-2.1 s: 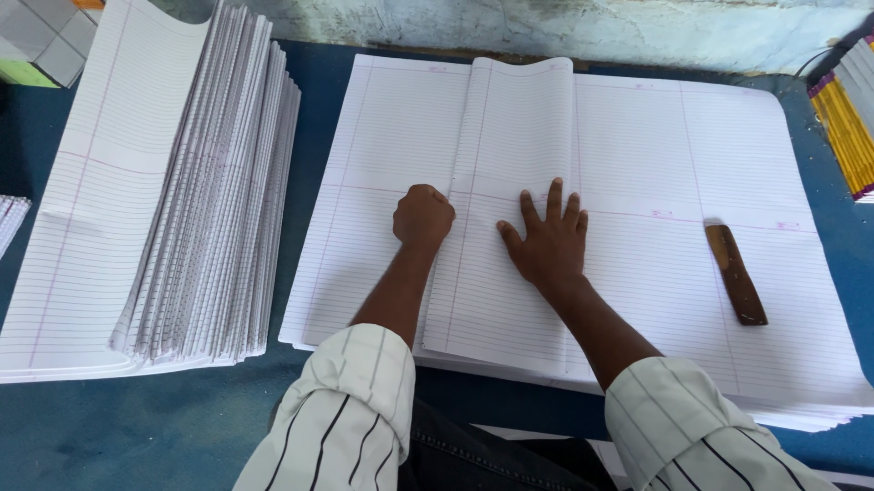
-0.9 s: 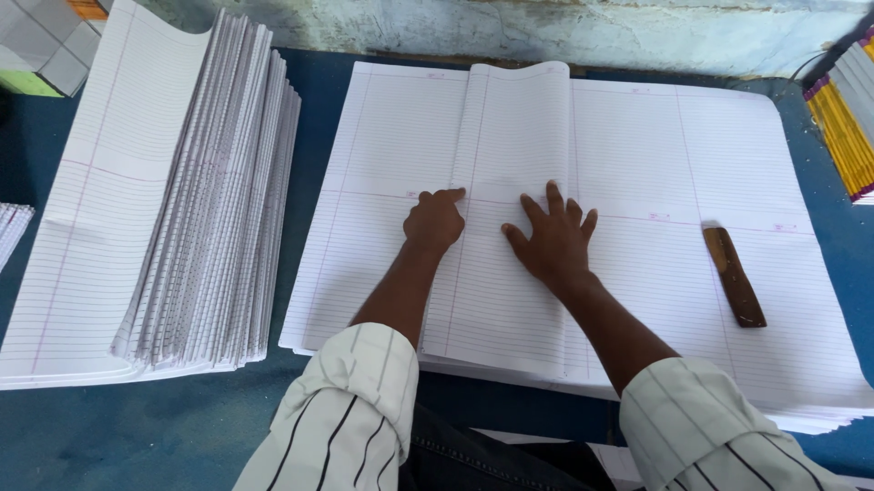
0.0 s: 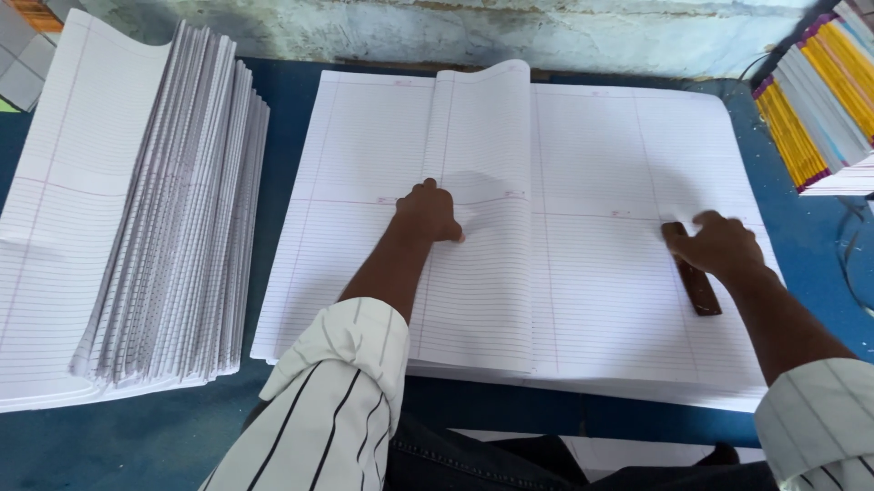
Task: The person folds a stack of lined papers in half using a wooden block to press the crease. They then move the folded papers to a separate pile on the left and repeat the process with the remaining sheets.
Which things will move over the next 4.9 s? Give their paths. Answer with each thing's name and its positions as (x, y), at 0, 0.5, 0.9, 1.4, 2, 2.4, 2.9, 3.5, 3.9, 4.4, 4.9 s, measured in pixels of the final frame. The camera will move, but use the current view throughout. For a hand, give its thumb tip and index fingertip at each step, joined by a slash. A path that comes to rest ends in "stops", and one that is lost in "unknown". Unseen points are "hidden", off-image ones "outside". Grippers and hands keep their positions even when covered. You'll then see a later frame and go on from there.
brown wooden block: (692, 270) (687, 261) (587, 213) (535, 242) (545, 224) (542, 175) (537, 127) (534, 83) (532, 73) (531, 99) (539, 161)
left hand: (459, 241)/(438, 216) (463, 247)/(443, 197) (464, 246)/(448, 189) (464, 247)/(449, 187) (465, 251)/(446, 186) stops
right hand: (666, 236)/(698, 231) (673, 263)/(691, 258) (588, 222)/(582, 201) (534, 254)/(524, 226) (541, 241)/(533, 210) (539, 194)/(535, 167) (537, 149)/(536, 125) (537, 108)/(541, 84) (534, 99)/(544, 73) (533, 124)/(535, 99) (534, 183)/(529, 157)

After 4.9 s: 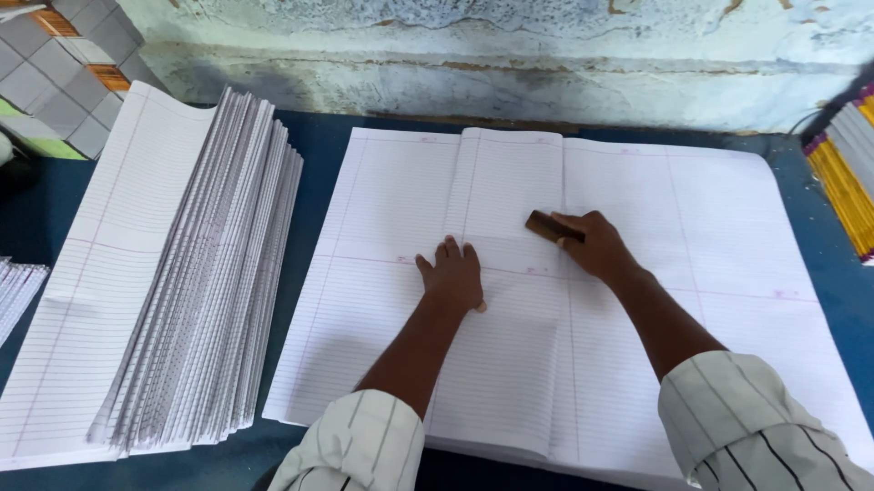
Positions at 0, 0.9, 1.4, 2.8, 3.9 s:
brown wooden block: (561, 230) (569, 328) (570, 389) (696, 370) outside
left hand: (482, 310)/(464, 244) (475, 288)/(469, 286) (486, 304)/(463, 286) (483, 345)/(478, 310) (471, 351)/(471, 321)
right hand: (558, 242)/(554, 215) (572, 338)/(550, 307) (579, 399)/(548, 367) (683, 359)/(676, 330) outside

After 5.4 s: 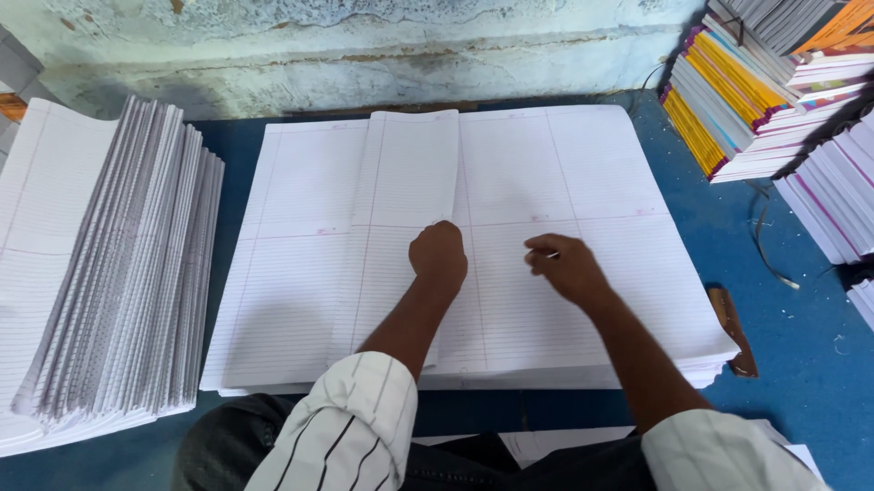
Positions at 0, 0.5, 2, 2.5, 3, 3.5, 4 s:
folded bunch of lined paper: (407, 232) (462, 197) (435, 236) (320, 187) (103, 152) outside (16, 250)
left hand: (448, 254)/(444, 248) (466, 177)/(462, 185) (388, 260)/(375, 228) (255, 197)/(250, 167) (17, 183)/outside outside outside
right hand: (529, 257)/(531, 247) (495, 254)/(494, 265) (459, 278)/(467, 266) (325, 230)/(341, 204) (63, 225)/(98, 190) outside outside

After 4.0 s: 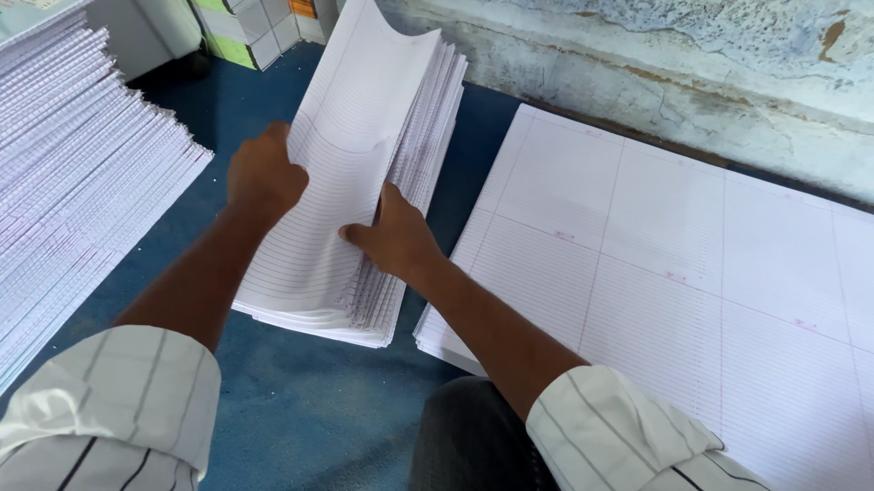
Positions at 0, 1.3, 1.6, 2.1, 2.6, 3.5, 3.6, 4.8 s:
bunch of large lined sheets: (721, 297) (721, 297) (721, 297) (721, 297) (721, 297) (721, 297) (721, 297) (745, 326)
left hand: (295, 173)/(280, 134) (411, 179)/(398, 155) (502, 201)/(493, 172) (671, 330)/(659, 300) (770, 452)/(761, 429) outside/(842, 488) outside/(846, 488) outside
right hand: (339, 229)/(369, 199) (450, 202)/(476, 201) (555, 216)/(572, 214) (737, 353)/(758, 324) outside outside outside outside

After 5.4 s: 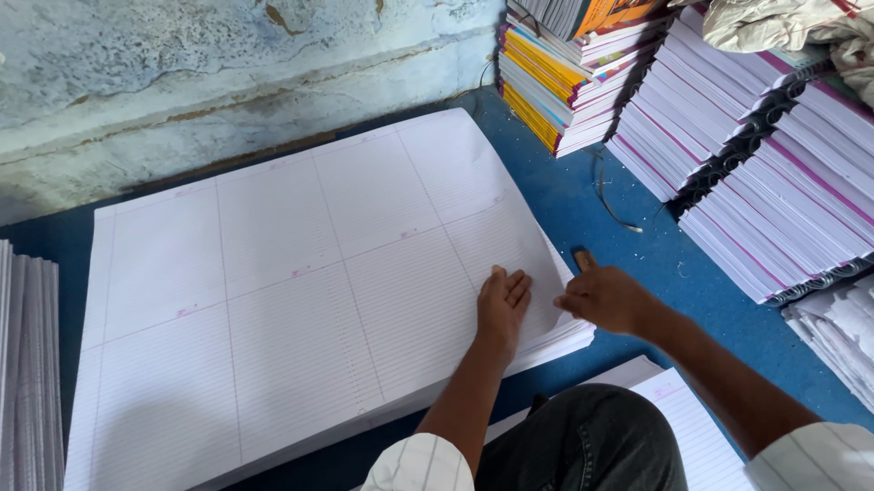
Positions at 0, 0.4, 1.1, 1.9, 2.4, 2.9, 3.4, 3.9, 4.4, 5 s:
left hand: (495, 267)/(506, 271) (477, 255)/(494, 260) (456, 217)/(475, 224) (452, 202)/(463, 211) (497, 201)/(467, 208) (497, 203)/(468, 210) (499, 224)/(457, 191) (504, 204)/(489, 206) stops
right hand: (561, 300)/(577, 313) (561, 332)/(573, 334) (581, 323)/(574, 325) (583, 326)/(576, 328) (581, 330)/(573, 327) stops

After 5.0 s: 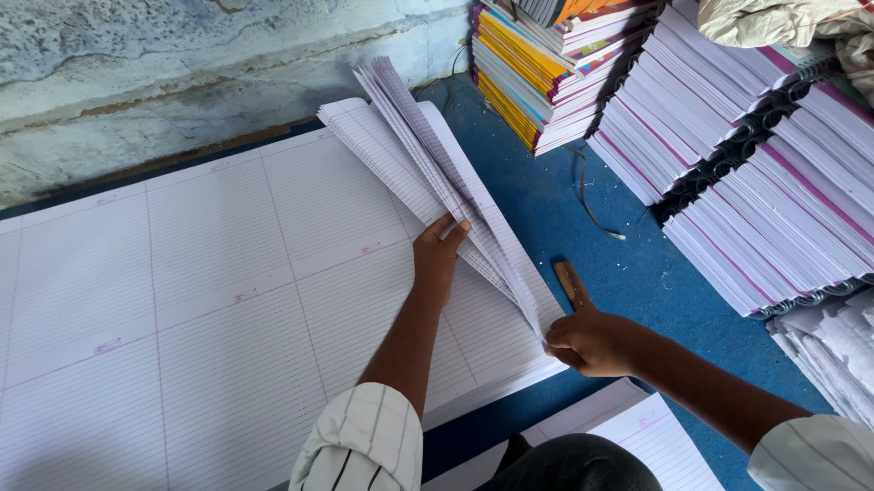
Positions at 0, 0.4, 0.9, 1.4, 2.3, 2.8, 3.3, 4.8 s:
bunch of large lined sheets: (295, 281) (294, 281) (294, 282) (295, 281) (296, 280) (291, 283) (290, 281) (271, 297)
left hand: (470, 223)/(463, 216) (464, 239)/(424, 196) (470, 223)/(466, 222) (466, 226)/(474, 231) (447, 223)/(457, 230) (445, 222)/(423, 202) (450, 223)/(437, 210) (189, 313)/(182, 322)
right hand: (557, 359)/(552, 355) (554, 359)/(549, 355) (554, 360)/(550, 357) (555, 361)/(553, 359) (496, 232)/(495, 235) (493, 204)/(492, 215) (506, 227)/(519, 236) (288, 285)/(301, 265)

